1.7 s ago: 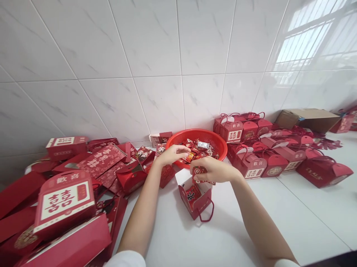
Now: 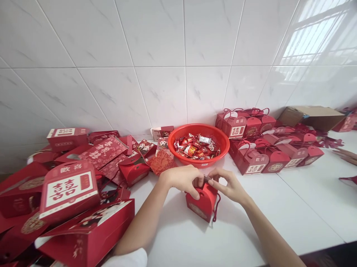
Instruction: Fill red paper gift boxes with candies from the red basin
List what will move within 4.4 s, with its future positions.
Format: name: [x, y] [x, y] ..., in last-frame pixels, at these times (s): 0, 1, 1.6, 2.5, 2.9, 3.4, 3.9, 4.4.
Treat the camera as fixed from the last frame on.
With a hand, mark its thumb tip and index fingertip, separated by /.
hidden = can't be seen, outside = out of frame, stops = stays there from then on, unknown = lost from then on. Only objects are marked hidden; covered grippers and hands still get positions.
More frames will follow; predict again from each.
red gift box with cord handles: [202, 200] [199, 200] [197, 195] [212, 186] [214, 188] [216, 189] [216, 190] [227, 194]
left hand: [198, 201]/[198, 191] [198, 198]/[195, 186] [197, 197]/[200, 170] [209, 167]/[208, 164] [203, 183]/[201, 173] [203, 182]/[202, 175] [218, 171]/[214, 169] [226, 185]/[231, 162]
right hand: [209, 181]/[207, 179] [215, 210]/[218, 211] [210, 191]/[214, 192] [211, 172]/[211, 166] [208, 176]/[209, 171] [208, 181]/[207, 173] [215, 169]/[213, 161] [239, 171]/[235, 167]

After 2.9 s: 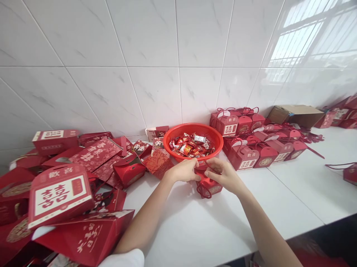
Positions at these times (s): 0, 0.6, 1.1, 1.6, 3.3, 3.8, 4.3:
red gift box with cord handles: [209, 182] [211, 184] [211, 183] [220, 186] [298, 161] [304, 161] [304, 161]
red gift box with cord handles: [129, 170] [129, 170] [129, 170] [129, 170] [129, 170] [129, 170] [123, 162]
left hand: [199, 180]/[197, 170] [199, 179]/[197, 171] [212, 166]/[209, 164] [220, 178]/[225, 157] [195, 158]/[198, 151] [181, 146]/[187, 142] [168, 141]/[173, 137]
right hand: [204, 172]/[204, 167] [204, 176]/[202, 170] [210, 165]/[208, 157] [232, 165]/[228, 162] [296, 146]/[314, 143] unknown

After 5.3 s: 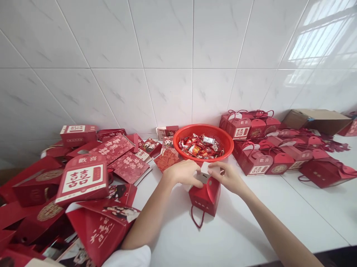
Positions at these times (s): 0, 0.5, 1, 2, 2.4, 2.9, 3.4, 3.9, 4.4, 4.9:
red gift box with cord handles: [205, 193] [208, 194] [207, 197] [205, 186] [205, 186] [205, 186] [205, 186] [205, 186] [204, 188] [202, 185]
red wrapped candy: hidden hidden hidden hidden hidden [196, 144] [192, 140] [205, 182] stops
few red wrapped candies: hidden hidden hidden hidden hidden [207, 143] [210, 138] [213, 139] [209, 142] [204, 152]
left hand: [202, 186]/[200, 178] [206, 182]/[200, 182] [206, 195]/[202, 182] [196, 156]/[199, 154] [197, 154]/[200, 153] [201, 144]/[202, 141] [199, 142]/[198, 146] [201, 169]/[202, 167] [190, 170]/[197, 172] [192, 165]/[197, 166]
right hand: [207, 170]/[207, 168] [222, 190]/[209, 169] [225, 206]/[212, 174] unknown

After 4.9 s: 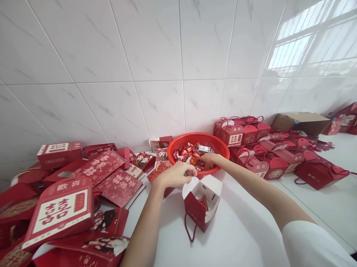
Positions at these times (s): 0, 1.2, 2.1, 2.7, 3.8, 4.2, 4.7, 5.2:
red gift box with cord handles: [202, 202] [202, 198] [200, 199] [200, 203] [201, 205] [202, 204] [205, 207] [210, 209]
few red wrapped candies: [201, 162] [198, 203] [198, 203] [198, 203] hidden hidden hidden hidden
left hand: [189, 180]/[195, 181] [196, 175]/[200, 178] [186, 196]/[198, 178] [186, 198]/[199, 179] [197, 200]/[196, 191] [201, 204]/[203, 193] [201, 211]/[208, 187] [205, 210]/[214, 190]
right hand: [206, 170]/[201, 167] [216, 157]/[211, 155] [209, 158]/[207, 155] [205, 182]/[200, 181] [207, 206]/[203, 192] [204, 202]/[201, 181] [216, 189]/[227, 195] [214, 207]/[210, 197]

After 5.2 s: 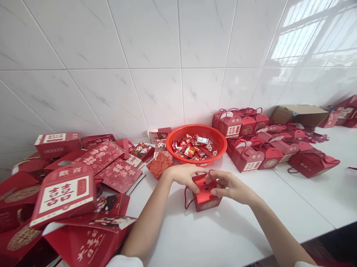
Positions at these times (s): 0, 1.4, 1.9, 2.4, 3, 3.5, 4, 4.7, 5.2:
red gift box with cord handles: [206, 193] [294, 171] [294, 165] stops
red gift box with wedding couple picture: [89, 239] [89, 239] [89, 239] [89, 239] [90, 251] [94, 243] [166, 160] [185, 191] [186, 187]
left hand: [201, 195]/[210, 178] [219, 178]/[223, 165] [217, 176]/[221, 165] [225, 198]/[236, 188] outside outside [200, 176]/[211, 170] [188, 167]/[194, 163] [189, 164]/[191, 171]
right hand: [209, 192]/[206, 183] [308, 153]/[304, 151] [309, 148]/[302, 145] [284, 137]/[282, 134] [93, 252]/[117, 232] [105, 235]/[116, 230] [192, 164]/[190, 170] [196, 178]/[194, 177] [201, 161]/[202, 163]

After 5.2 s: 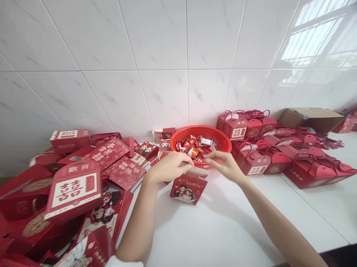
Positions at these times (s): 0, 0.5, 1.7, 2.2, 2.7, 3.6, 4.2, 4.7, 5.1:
handful of red wrapped candies: hidden hidden [204, 140] [189, 142] [190, 144] stops
left hand: [193, 164]/[194, 171] [191, 170]/[192, 170] [195, 161]/[198, 159] [197, 140]/[196, 138] [189, 139]/[186, 140] stops
right hand: [205, 162]/[205, 164] [197, 153]/[197, 150] [201, 144]/[201, 142] [188, 128]/[186, 137] [203, 143]/[204, 141] [202, 146]/[202, 143] [207, 142]/[207, 141] [206, 148]/[209, 148] [205, 145]/[209, 147]

